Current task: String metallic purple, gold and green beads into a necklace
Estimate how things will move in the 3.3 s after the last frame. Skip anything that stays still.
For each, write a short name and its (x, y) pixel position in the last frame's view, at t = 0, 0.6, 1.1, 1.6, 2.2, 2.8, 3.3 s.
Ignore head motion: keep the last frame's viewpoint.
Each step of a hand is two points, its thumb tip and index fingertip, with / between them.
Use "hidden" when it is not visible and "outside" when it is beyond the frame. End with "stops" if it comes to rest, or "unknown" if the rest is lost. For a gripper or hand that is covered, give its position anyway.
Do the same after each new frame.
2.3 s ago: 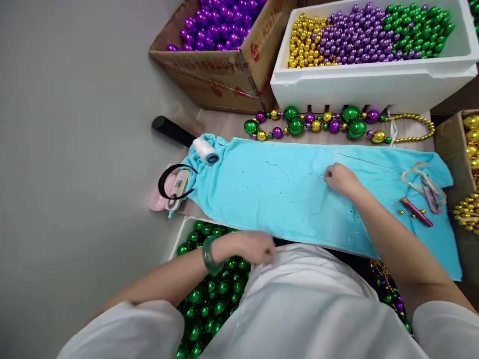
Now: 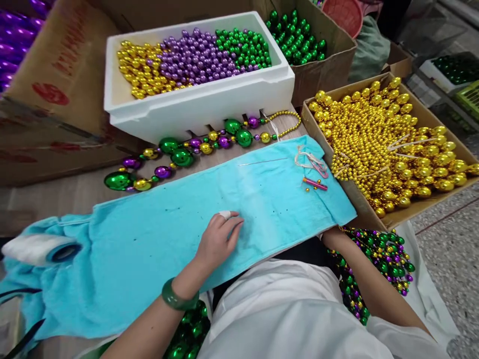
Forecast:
turquoise towel: (187, 227) (204, 214) (196, 219) (198, 221) (198, 221) (245, 202) (245, 202)
left hand: (240, 226)/(244, 222) (258, 210)/(261, 208) (262, 211)/(266, 208) (259, 210)/(263, 208) (309, 210)/(313, 203) (303, 200)/(307, 197) (308, 198)/(304, 196)
right hand: (318, 237)/(317, 236) (350, 219)/(347, 223) (332, 190)/(326, 182) (339, 190)/(336, 191) (341, 183)/(341, 183) (292, 250)/(289, 250) (314, 256)/(310, 257)

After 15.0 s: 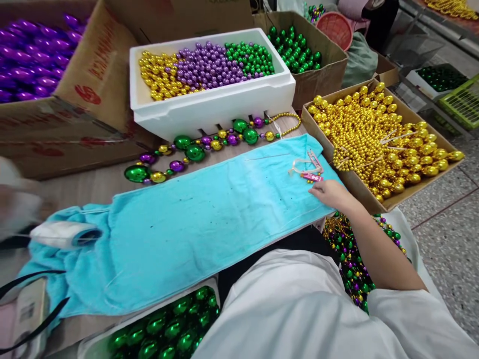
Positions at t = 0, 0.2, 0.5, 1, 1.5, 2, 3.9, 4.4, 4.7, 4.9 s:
length of white thread: (251, 199) (260, 205) (286, 197) (297, 178) (295, 184) (286, 174) (297, 171) (173, 207) (220, 194) (249, 185)
right hand: (311, 189)/(313, 192) (312, 181)/(311, 179) (306, 181)/(306, 179) (304, 182)/(302, 183) (298, 184)/(295, 184) (308, 179)/(304, 172) (302, 141)/(301, 146) (294, 185)/(292, 190) (366, 196)/(372, 192) (370, 203)/(374, 208)

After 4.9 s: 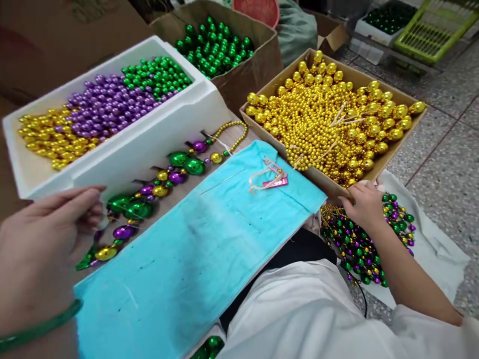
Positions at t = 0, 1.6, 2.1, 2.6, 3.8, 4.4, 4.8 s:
length of white thread: (132, 296) (41, 263) (7, 285) (109, 264) (223, 240) (244, 215) (201, 241)
left hand: (143, 167)/(168, 173) outside outside (34, 324)/(57, 314) (223, 269)/(228, 259) (226, 226)/(232, 225) (205, 249)/(213, 248)

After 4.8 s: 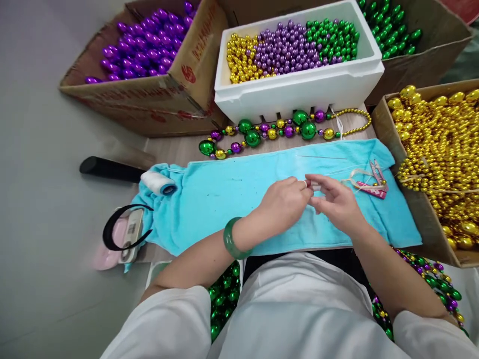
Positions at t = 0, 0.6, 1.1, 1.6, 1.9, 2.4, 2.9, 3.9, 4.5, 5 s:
long beading needle: (323, 157) (323, 157) (323, 157) (326, 150) (317, 175) (307, 189) (307, 190) (305, 193) (272, 188) (284, 187)
length of white thread: (311, 189) (331, 175) (334, 177) (336, 176) (328, 176) (301, 179) (300, 180) (302, 181) (318, 176) (328, 179)
left hand: (306, 197)/(306, 200) (327, 178)/(327, 181) (324, 156)/(326, 157) (323, 148)/(327, 147) (318, 180)/(322, 172) (303, 200)/(310, 190) (301, 199)/(309, 190) (301, 200)/(312, 189) (274, 192)/(281, 189) (284, 191)/(289, 184)
right hand: (309, 201)/(308, 181) (326, 182)/(324, 173) (342, 176)/(342, 179) (353, 165)/(353, 170) (336, 173)/(336, 176) (312, 186)/(314, 191) (310, 189)/(311, 192) (312, 185)/(311, 186) (366, 170)/(366, 174) (378, 168)/(361, 171)

